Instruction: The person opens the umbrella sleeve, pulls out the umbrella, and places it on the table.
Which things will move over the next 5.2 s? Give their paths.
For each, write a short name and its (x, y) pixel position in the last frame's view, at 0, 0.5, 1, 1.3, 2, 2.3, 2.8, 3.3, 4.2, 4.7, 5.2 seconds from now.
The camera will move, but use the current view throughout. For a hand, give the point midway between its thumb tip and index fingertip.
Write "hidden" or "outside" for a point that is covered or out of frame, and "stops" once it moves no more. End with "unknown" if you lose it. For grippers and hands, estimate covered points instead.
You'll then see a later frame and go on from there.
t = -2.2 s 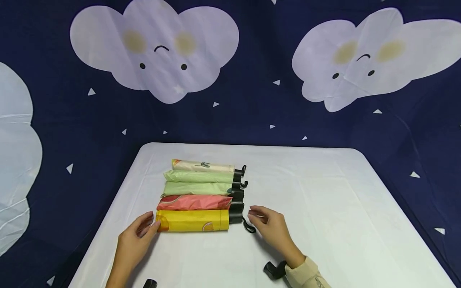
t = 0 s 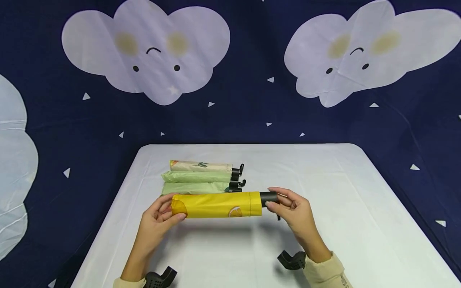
yellow umbrella sleeve: (216, 205) (229, 215) (229, 221) (225, 226) (216, 223) (207, 224) (201, 226) (194, 228) (191, 230) (187, 239) (193, 241)
black and yellow folding umbrella: (269, 199) (290, 212) (288, 216) (283, 220) (279, 219) (275, 220) (277, 221) (281, 225) (294, 226) (303, 234) (303, 239)
left hand: (181, 205) (195, 209) (197, 217) (193, 223) (186, 220) (177, 221) (168, 222) (162, 225) (155, 228) (156, 237) (163, 238)
right hand: (270, 198) (283, 214) (284, 218) (278, 222) (284, 218) (287, 218) (297, 219) (315, 223) (340, 229) (347, 239) (345, 242)

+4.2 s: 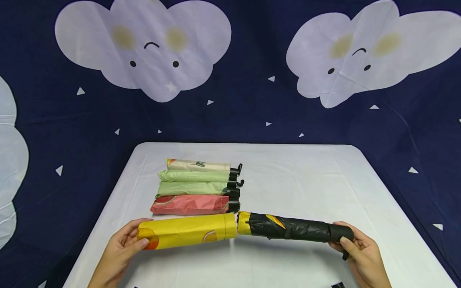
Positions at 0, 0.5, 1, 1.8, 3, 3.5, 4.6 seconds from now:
yellow umbrella sleeve: (187, 231) (183, 240) (190, 242) (192, 241) (196, 239) stops
black and yellow folding umbrella: (294, 229) (303, 237) (303, 242) (301, 243) (301, 249) stops
left hand: (150, 229) (151, 238) (158, 238) (163, 236) (144, 216) (154, 197) (160, 205)
right hand: (339, 232) (346, 242) (344, 245) (339, 243) (331, 217) (251, 195) (242, 207)

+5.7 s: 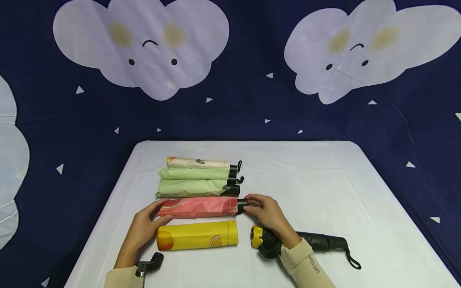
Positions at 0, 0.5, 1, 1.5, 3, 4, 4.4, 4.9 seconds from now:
pink watermelon umbrella sleeve: (198, 207) (196, 205) (202, 197) (225, 204) (227, 215) (217, 213) (207, 210) (201, 209)
black and pink folding umbrella: (243, 206) (243, 204) (257, 196) (287, 207) (288, 215) (288, 216) (284, 214) (284, 214)
left hand: (170, 207) (168, 204) (168, 196) (187, 199) (192, 212) (184, 211) (175, 208) (167, 204)
right hand: (244, 203) (244, 202) (260, 196) (279, 207) (282, 216) (295, 217) (300, 216) (309, 217)

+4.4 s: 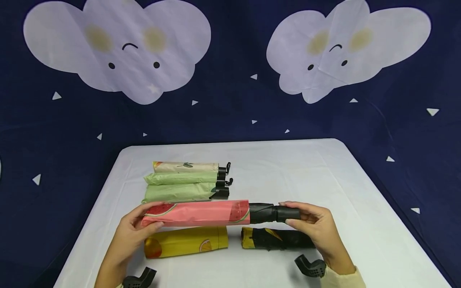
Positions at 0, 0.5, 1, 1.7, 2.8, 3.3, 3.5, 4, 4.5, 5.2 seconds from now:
pink watermelon umbrella sleeve: (195, 214) (190, 213) (190, 210) (182, 208) (186, 216) (188, 216) stops
black and pink folding umbrella: (272, 213) (275, 214) (277, 209) (277, 204) (290, 211) (282, 214) (281, 215) (281, 215) (280, 216) (283, 212)
left hand: (162, 213) (154, 210) (154, 210) (142, 210) (148, 215) (153, 215) (156, 215) (159, 216) (160, 214) (141, 191)
right hand: (288, 214) (297, 215) (302, 212) (317, 210) (329, 217) (319, 218) (319, 220) (318, 218) (320, 216) (274, 187)

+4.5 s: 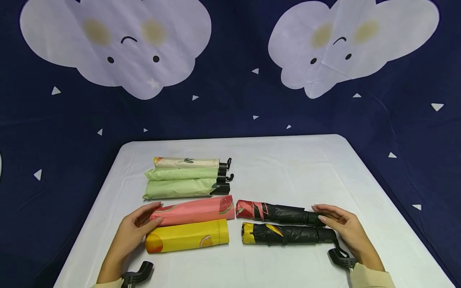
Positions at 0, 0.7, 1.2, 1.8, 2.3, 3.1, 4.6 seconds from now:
light green umbrella sleeve: (181, 188) (181, 188) (181, 188) (182, 188) (182, 189) (182, 189) (194, 180)
black and green folding umbrella: (223, 189) (223, 189) (223, 189) (223, 188) (222, 189) (222, 189) (247, 176)
left hand: (162, 210) (142, 187) (144, 189) (148, 190) (148, 190) (149, 191) (154, 182)
right hand: (321, 212) (275, 183) (230, 185) (226, 187) (226, 188) (226, 188) (248, 174)

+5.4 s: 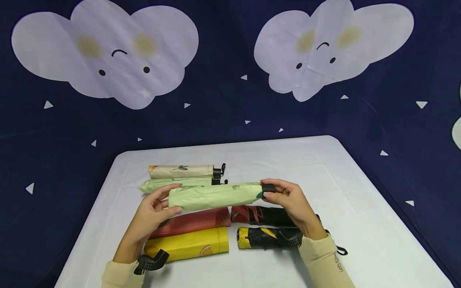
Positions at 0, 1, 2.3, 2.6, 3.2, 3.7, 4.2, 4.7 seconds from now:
light green umbrella sleeve: (215, 196) (212, 196) (194, 193) (191, 193) (186, 193) (180, 193) (176, 193) (173, 192)
black and green folding umbrella: (269, 190) (264, 189) (259, 188) (260, 187) (260, 186) (261, 184) (266, 183) (276, 180)
left hand: (180, 197) (176, 197) (158, 196) (156, 197) (151, 196) (145, 196) (142, 196) (140, 197)
right hand: (264, 189) (259, 189) (272, 184) (277, 183) (283, 182) (292, 180) (302, 180) (316, 180)

